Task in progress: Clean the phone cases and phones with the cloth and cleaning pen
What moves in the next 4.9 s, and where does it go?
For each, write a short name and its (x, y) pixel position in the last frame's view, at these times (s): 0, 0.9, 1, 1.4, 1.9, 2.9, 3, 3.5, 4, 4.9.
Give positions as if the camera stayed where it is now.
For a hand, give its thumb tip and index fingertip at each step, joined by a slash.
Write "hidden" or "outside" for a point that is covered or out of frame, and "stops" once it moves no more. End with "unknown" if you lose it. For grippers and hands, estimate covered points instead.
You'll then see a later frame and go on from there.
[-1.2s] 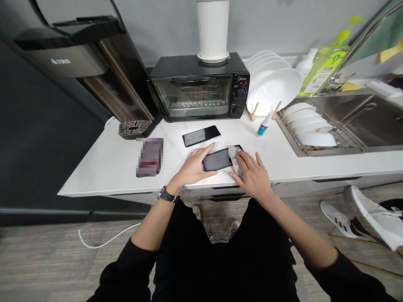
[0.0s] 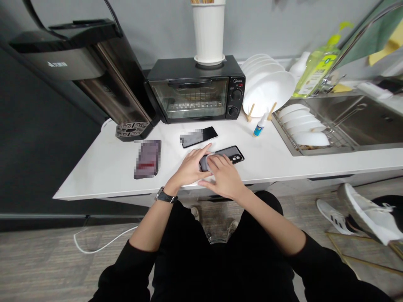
light gray cleaning cloth: (211, 160) (205, 169) (207, 169) (229, 164) (213, 172) (232, 161) (225, 167) (231, 163) (205, 166) (210, 162)
right hand: (198, 183)/(206, 161) (195, 188)/(203, 164) (197, 194)/(202, 170) (222, 174)/(231, 155) (206, 189)/(212, 167) (221, 172)/(230, 154) (212, 180)/(223, 158) (221, 173)/(227, 154) (200, 192)/(203, 167) (205, 181)/(200, 166)

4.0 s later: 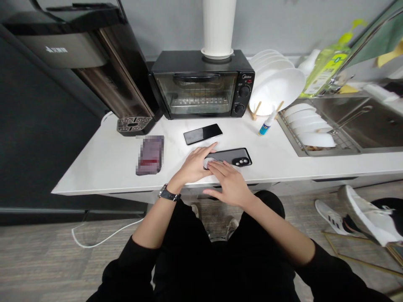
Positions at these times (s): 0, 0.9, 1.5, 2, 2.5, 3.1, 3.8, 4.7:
black-edged gray phone case: (228, 158) (228, 156) (227, 157) (225, 158) (230, 156) (226, 158) (222, 151) (224, 137)
light gray cleaning cloth: (209, 164) (215, 160) (224, 165) (233, 154) (220, 153) (239, 157) (230, 146) (208, 144)
left hand: (217, 170)/(219, 143) (219, 171)/(219, 144) (219, 171)/(219, 144) (219, 171)/(218, 144) (216, 169)/(216, 143) (218, 167)/(218, 149) (220, 158)/(221, 156) (218, 154)/(215, 155)
right hand: (204, 190)/(207, 165) (209, 180)/(204, 164) (221, 189)/(215, 168) (234, 171)/(229, 155) (207, 177)/(202, 162) (246, 169)/(232, 159) (248, 149)/(233, 145) (218, 154)/(206, 145)

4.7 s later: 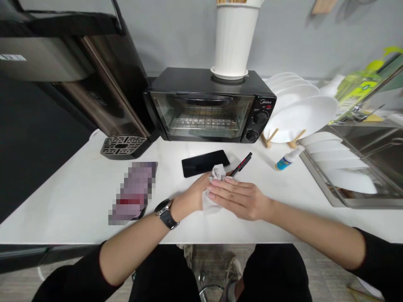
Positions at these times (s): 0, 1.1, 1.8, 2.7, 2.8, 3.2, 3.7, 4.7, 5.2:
black-edged gray phone case: (234, 172) (232, 166) (231, 165) (224, 178) (224, 177) (224, 178) (231, 167) (223, 180) (223, 180)
light gray cleaning cloth: (213, 187) (219, 179) (216, 181) (232, 154) (226, 160) (224, 167) (212, 185) (230, 155) (230, 156)
left hand: (225, 194)/(221, 195) (223, 188)/(226, 191) (223, 189)/(226, 195) (223, 183)/(226, 190) (222, 184)/(224, 191) (222, 185)/(225, 191) (218, 191)/(226, 189) (222, 184)/(227, 190) (223, 184)/(231, 187)
right hand: (226, 200)/(212, 195) (232, 188)/(220, 173) (231, 188)/(216, 180) (243, 163)/(230, 151) (238, 170)/(225, 158) (237, 174)/(224, 162) (225, 197)/(211, 189) (243, 166)/(230, 154) (241, 167)/(230, 153)

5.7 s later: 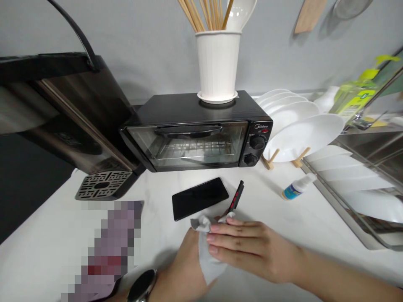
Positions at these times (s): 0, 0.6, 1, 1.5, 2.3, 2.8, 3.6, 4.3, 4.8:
black-edged gray phone case: (232, 208) (223, 226) (225, 223) (230, 210) (223, 224) (232, 211) (212, 240) (208, 243) (225, 230)
light gray cleaning cloth: (210, 245) (222, 212) (230, 188) (207, 240) (222, 208) (202, 240) (221, 208) (245, 203) (266, 196)
left hand: (228, 241)/(230, 257) (221, 235)/(230, 242) (224, 232)/(232, 238) (220, 236)/(229, 243) (221, 232)/(229, 239) (224, 234)/(230, 240) (213, 239)/(222, 240) (205, 253)/(208, 230) (220, 239)/(224, 208)
right hand: (235, 259)/(210, 251) (240, 218)/(222, 206) (247, 200)/(230, 186) (236, 251)/(212, 241) (243, 217)/(223, 206) (233, 269)/(208, 260) (240, 207)/(224, 201) (257, 195)/(256, 210) (278, 205)/(276, 212)

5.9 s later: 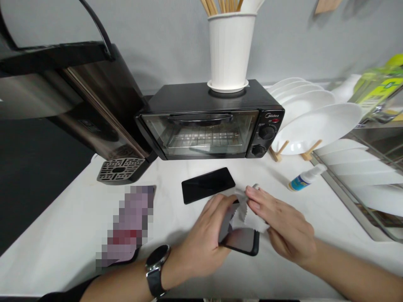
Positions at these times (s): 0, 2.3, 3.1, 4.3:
black-edged gray phone case: (238, 231) (228, 232) (236, 230) (227, 227)
light gray cleaning cloth: (248, 215) hidden (252, 240) (243, 229)
left hand: (240, 234)/(243, 200) (238, 245)/(243, 206) (242, 247)/(249, 206) (240, 236)/(245, 202)

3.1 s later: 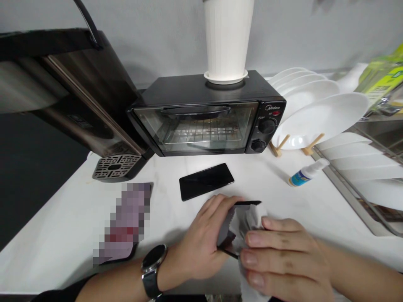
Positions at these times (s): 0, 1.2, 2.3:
black-edged gray phone case: (234, 226) (225, 224) (221, 228)
light gray cleaning cloth: (249, 239) (241, 227) (241, 234)
left hand: (240, 244)/(247, 203) (238, 233)/(244, 198) (239, 238)/(246, 209)
right hand: (257, 256)/(243, 217) (265, 231)/(242, 226) (265, 219)/(243, 210)

